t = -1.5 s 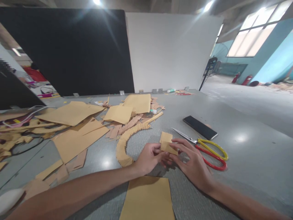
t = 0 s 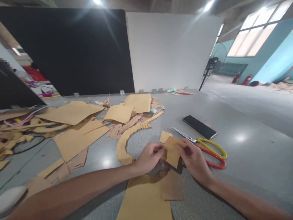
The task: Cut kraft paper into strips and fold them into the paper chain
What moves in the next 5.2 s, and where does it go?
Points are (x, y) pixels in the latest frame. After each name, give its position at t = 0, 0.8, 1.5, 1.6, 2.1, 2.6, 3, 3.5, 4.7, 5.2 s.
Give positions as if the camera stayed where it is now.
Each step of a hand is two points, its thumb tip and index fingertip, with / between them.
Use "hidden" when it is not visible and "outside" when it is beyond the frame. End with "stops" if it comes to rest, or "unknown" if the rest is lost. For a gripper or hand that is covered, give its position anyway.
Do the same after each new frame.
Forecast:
small yellow kraft paper piece: (173, 152) (170, 154) (170, 156) (170, 156) (169, 159) (172, 165) (168, 155) (169, 161) (178, 150) (172, 167)
left hand: (170, 148)/(172, 157) (167, 145)/(171, 150) (168, 147)/(169, 148) (168, 146)/(169, 151) (170, 149)/(169, 155) (171, 160)/(172, 165) (165, 147)/(166, 155) (169, 152)/(172, 154) (160, 146)/(162, 148) (168, 158)/(170, 162)
right hand: (176, 146)/(175, 147) (179, 145)/(172, 147) (173, 148)/(170, 149) (173, 147)/(170, 148) (173, 150)/(171, 156) (174, 159)/(173, 162) (179, 144)/(178, 147) (172, 157)/(177, 165) (182, 143)/(188, 154) (173, 159)/(178, 169)

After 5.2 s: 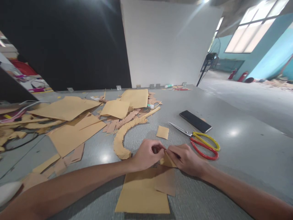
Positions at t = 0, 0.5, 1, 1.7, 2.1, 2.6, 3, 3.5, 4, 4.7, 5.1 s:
small yellow kraft paper piece: (168, 159) (172, 148) (176, 146) (167, 149) (164, 148) (169, 140) (167, 140) (170, 138) (165, 138) (162, 145) (161, 145)
left hand: (164, 151)/(166, 155) (161, 143)/(164, 146) (165, 140)/(160, 152) (163, 145)/(157, 156) (164, 142)/(167, 143) (160, 137)/(162, 146) (163, 143)/(169, 137) (160, 148)/(169, 132) (154, 153)/(161, 133) (156, 149)/(161, 144) (154, 149)/(162, 142)
right hand: (169, 152)/(174, 161) (176, 142)/(181, 152) (179, 139)/(183, 150) (175, 139)/(173, 141) (171, 144)/(168, 143) (177, 135)/(177, 138) (174, 138)/(171, 131) (173, 138)/(171, 130) (173, 136)/(173, 138) (170, 156)/(161, 143) (171, 162)/(161, 142)

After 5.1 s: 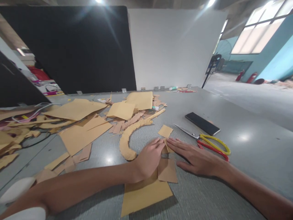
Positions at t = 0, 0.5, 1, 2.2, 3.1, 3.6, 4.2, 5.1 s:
small yellow kraft paper piece: (167, 147) (167, 147) (166, 147) (169, 153) (173, 154) (170, 154) (171, 155) (176, 147)
left hand: (160, 151)/(168, 144) (161, 154)/(168, 145) (160, 151)/(169, 145) (168, 150)/(171, 152) (166, 154)/(168, 156) (167, 160)/(172, 155) (162, 155)/(166, 156) (166, 150)/(167, 151)
right hand: (178, 165)/(167, 143) (175, 164)/(167, 144) (174, 162)/(166, 143) (176, 152)/(171, 151) (187, 139)/(185, 141) (176, 159)/(168, 157) (175, 159)/(172, 161) (180, 144)/(183, 141)

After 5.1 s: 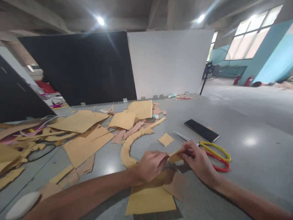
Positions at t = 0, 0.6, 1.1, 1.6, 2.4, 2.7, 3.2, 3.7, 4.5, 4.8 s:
small yellow kraft paper piece: (176, 156) (177, 157) (170, 153) (170, 153) (168, 153) (168, 154) (169, 152) (169, 153) (176, 152) (177, 152)
brown kraft paper piece: (174, 185) (174, 185) (174, 185) (174, 185) (174, 185) (174, 185) (174, 185) (174, 185) (174, 185) (172, 175)
left hand: (167, 160)/(168, 161) (167, 161)/(174, 158) (166, 156)/(169, 157) (166, 156)/(171, 155) (167, 156)/(170, 153) (167, 156)/(170, 154) (167, 158)/(170, 154) (168, 159)/(169, 154) (163, 154)/(166, 155) (183, 187)/(170, 168)
right hand: (180, 153)/(183, 150) (179, 152)/(176, 152) (176, 166)/(168, 149) (177, 170)/(167, 149) unknown

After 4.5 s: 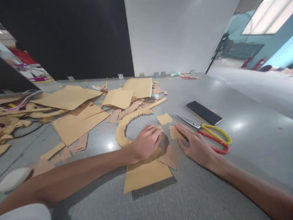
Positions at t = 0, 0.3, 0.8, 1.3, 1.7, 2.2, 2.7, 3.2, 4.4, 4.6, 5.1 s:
small yellow kraft paper piece: (175, 133) (176, 133) (181, 128) (180, 130) (177, 131) (171, 137) (170, 138) (174, 134) (173, 142) stops
brown kraft paper piece: (169, 157) (169, 154) (169, 148) (165, 146) (164, 136) (164, 140) hidden hidden (156, 123) stops
small yellow kraft paper scrap: (160, 128) (158, 128) (159, 126) (157, 127) hidden hidden hidden hidden (147, 118) stops
left hand: (162, 135)/(165, 135) (180, 166)/(168, 148) (172, 153)/(171, 136) (172, 153)/(167, 140) (167, 137)/(168, 131) (174, 138)/(178, 133) (176, 138)/(181, 142) (170, 134)/(177, 137) (176, 144)/(177, 143) (171, 138)/(174, 141) (170, 138)/(173, 141)
right hand: (179, 138)/(174, 125) (179, 137)/(175, 126) (182, 134)/(189, 117) (180, 132)/(188, 120) (182, 131)/(187, 127) (175, 139)/(181, 145) (174, 140)/(180, 147) (179, 133)/(183, 142) (177, 140)/(178, 145) (176, 138)/(175, 142) (175, 138)/(175, 144)

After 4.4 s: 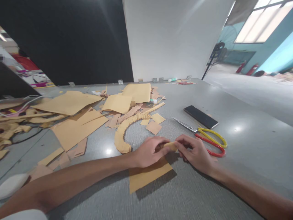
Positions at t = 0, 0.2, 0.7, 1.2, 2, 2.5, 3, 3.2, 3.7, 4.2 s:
left hand: (173, 148)/(174, 147) (168, 142)/(172, 145) (168, 142)/(171, 145) (170, 144)/(172, 144) (171, 145)/(171, 148) (169, 147)/(171, 148) (170, 144)/(170, 150) (169, 144)/(169, 152) (167, 141)/(168, 143) (168, 139)/(170, 142)
right hand: (174, 144)/(175, 148) (173, 142)/(173, 146) (173, 142)/(173, 148) (172, 144)/(172, 147) (172, 143)/(170, 147) (170, 145)/(170, 148) (171, 144)/(171, 148) (170, 147)/(171, 152) (175, 137)/(173, 143) (175, 137)/(172, 136)

